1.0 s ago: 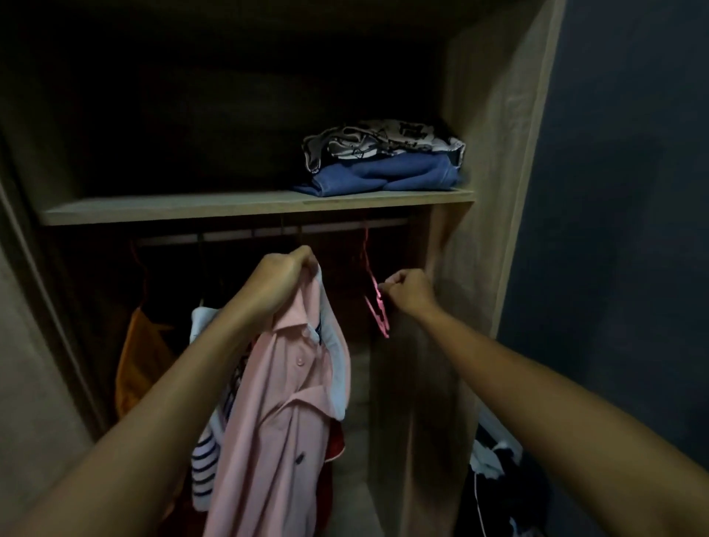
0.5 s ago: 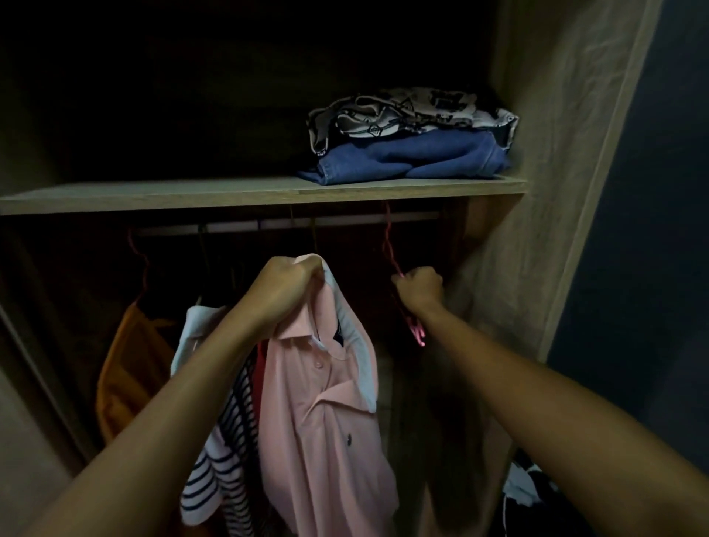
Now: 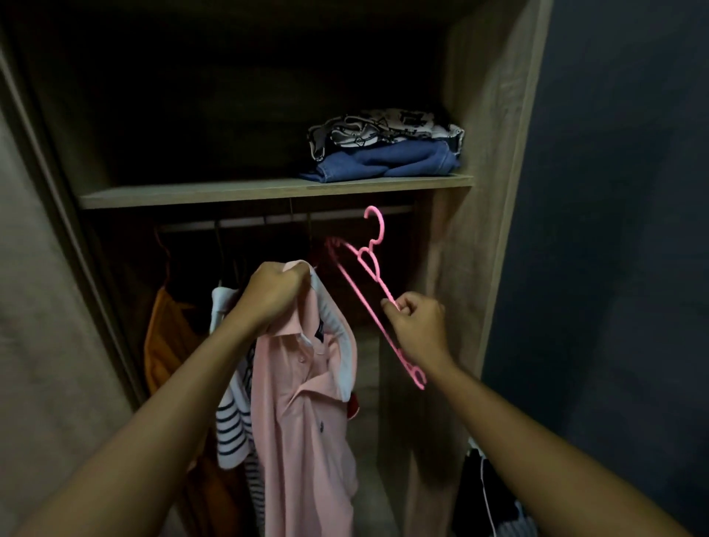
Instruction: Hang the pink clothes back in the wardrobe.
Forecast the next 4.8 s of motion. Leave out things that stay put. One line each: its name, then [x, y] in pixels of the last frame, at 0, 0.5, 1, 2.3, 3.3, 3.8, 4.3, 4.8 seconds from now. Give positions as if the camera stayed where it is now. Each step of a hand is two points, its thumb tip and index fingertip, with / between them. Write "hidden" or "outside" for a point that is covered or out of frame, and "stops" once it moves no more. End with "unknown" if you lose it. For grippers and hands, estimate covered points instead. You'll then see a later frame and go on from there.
pink polo shirt: [305, 410] outside outside outside outside outside outside outside
pink plastic hanger: [377, 290] [416, 358] [394, 217] [248, 257] [269, 300] [247, 370] [235, 322] [199, 327]
left hand: [302, 267]/[307, 286] [250, 287]/[256, 317] [224, 262]/[251, 292] outside outside [92, 314]/[67, 314] [74, 279]/[12, 302] [97, 280]/[61, 302]
right hand: [387, 303]/[400, 324] [415, 353]/[420, 342] [441, 237]/[374, 330] [244, 264]/[313, 299] [264, 317]/[313, 351] [213, 228]/[260, 235] [212, 185]/[253, 201] [120, 166]/[187, 174]

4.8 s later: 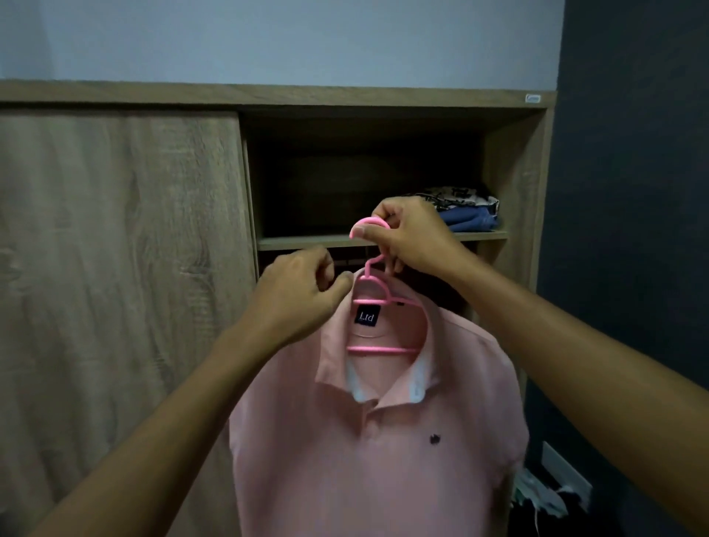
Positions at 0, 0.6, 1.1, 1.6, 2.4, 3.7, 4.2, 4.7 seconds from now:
pink polo shirt: [377, 443] [398, 442] [522, 472] [458, 409] [451, 381] [399, 360] stops
pink plastic hanger: [372, 301] [376, 295] [440, 342] [436, 299] [433, 276] hidden hidden hidden
wooden sliding wardrobe door: [127, 332] [127, 332] [127, 332] [127, 332] [127, 332] [195, 335] [193, 355] [229, 349]
left hand: [350, 273]/[326, 284] [359, 297]/[336, 318] [393, 310]/[380, 316] [390, 315]/[367, 312] [407, 318]/[393, 314] [242, 365]/[227, 342] [228, 383]/[214, 359] [261, 383]/[246, 360]
right hand: [354, 230]/[371, 233] [414, 279]/[436, 310] [461, 316]/[481, 323] [451, 309]/[451, 319] [441, 292]/[439, 300] [271, 468]/[292, 475] [266, 484]/[282, 490] [298, 483]/[307, 502]

